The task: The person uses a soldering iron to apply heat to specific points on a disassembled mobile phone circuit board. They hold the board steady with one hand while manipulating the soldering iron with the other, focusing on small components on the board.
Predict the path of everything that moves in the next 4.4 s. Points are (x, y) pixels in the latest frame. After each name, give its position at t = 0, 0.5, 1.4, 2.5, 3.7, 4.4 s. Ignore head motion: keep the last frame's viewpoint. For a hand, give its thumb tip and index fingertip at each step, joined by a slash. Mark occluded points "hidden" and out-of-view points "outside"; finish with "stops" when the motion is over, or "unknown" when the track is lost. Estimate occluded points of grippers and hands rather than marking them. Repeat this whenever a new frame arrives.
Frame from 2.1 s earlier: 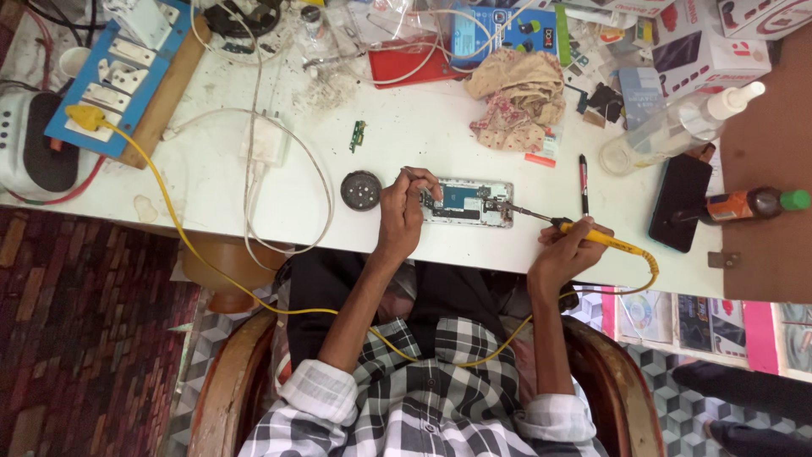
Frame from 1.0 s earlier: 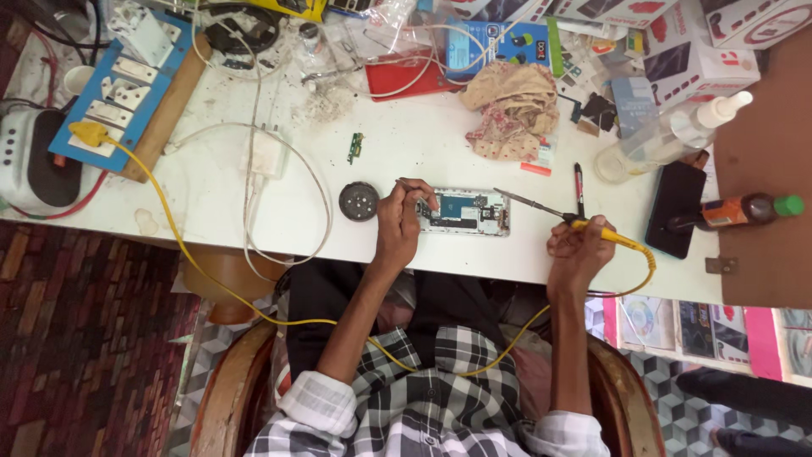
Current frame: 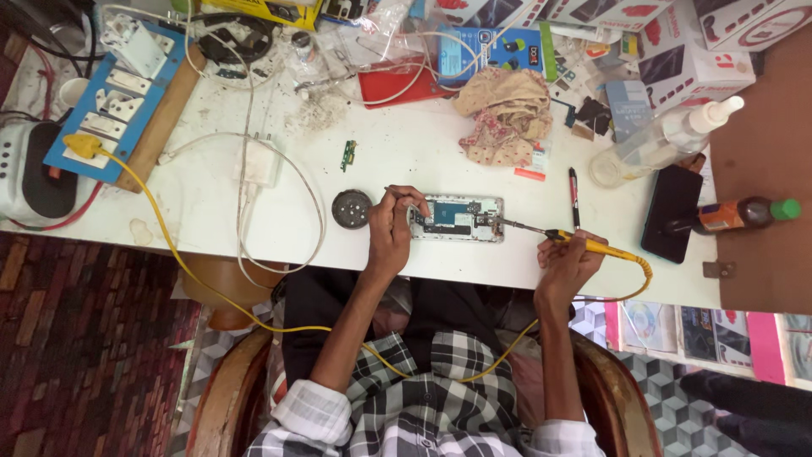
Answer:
yellow soldering iron: (579, 241) (578, 242) (584, 243) (593, 234) (582, 241) (586, 242)
right hand: (581, 233)/(576, 234) (582, 231)/(576, 234) (588, 231)/(580, 233) (602, 224)/(588, 228) (588, 228)/(580, 231) (594, 229)/(584, 234)

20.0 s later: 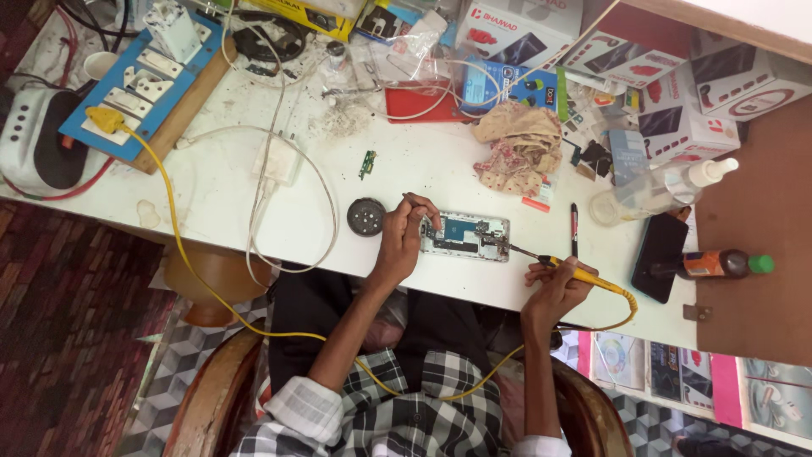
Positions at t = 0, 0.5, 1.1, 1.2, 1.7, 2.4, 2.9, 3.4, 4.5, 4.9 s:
yellow soldering iron: (570, 269) (571, 269) (569, 268) (570, 267) (568, 266) (563, 263) (576, 276) (563, 279) (541, 207) (485, 201)
right hand: (576, 258)/(567, 263) (577, 258)/(568, 264) (575, 258)/(568, 263) (575, 257)/(567, 262) (572, 255)/(564, 261) (566, 250)/(558, 255) (583, 264)/(576, 268) (568, 269)/(567, 273) (518, 203)/(526, 205) (469, 212)/(483, 207)

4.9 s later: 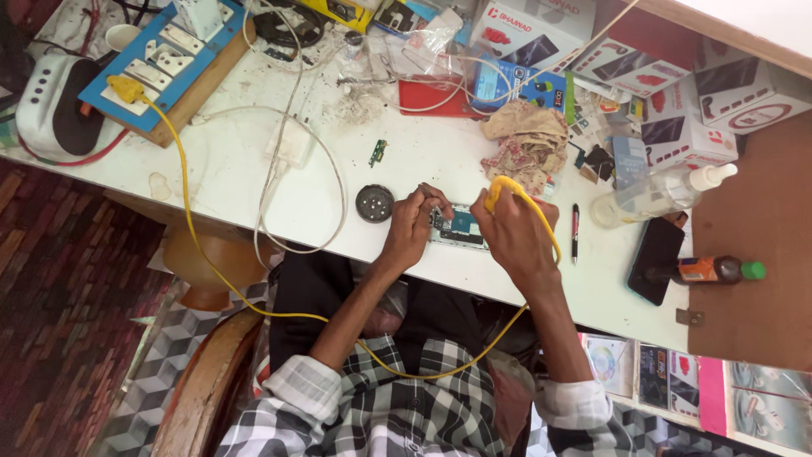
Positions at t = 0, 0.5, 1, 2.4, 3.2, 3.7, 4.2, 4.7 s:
yellow soldering iron: (496, 192) (537, 182) (601, 236) (584, 268) (586, 270) (581, 266) (582, 266) (590, 277)
right hand: (480, 202)/(493, 198) (519, 183)/(524, 185) (603, 221)/(602, 237) (595, 256)/(584, 264) (594, 258)/(582, 265) (591, 257)/(582, 263) (588, 255)/(577, 262) (604, 265)/(587, 271)

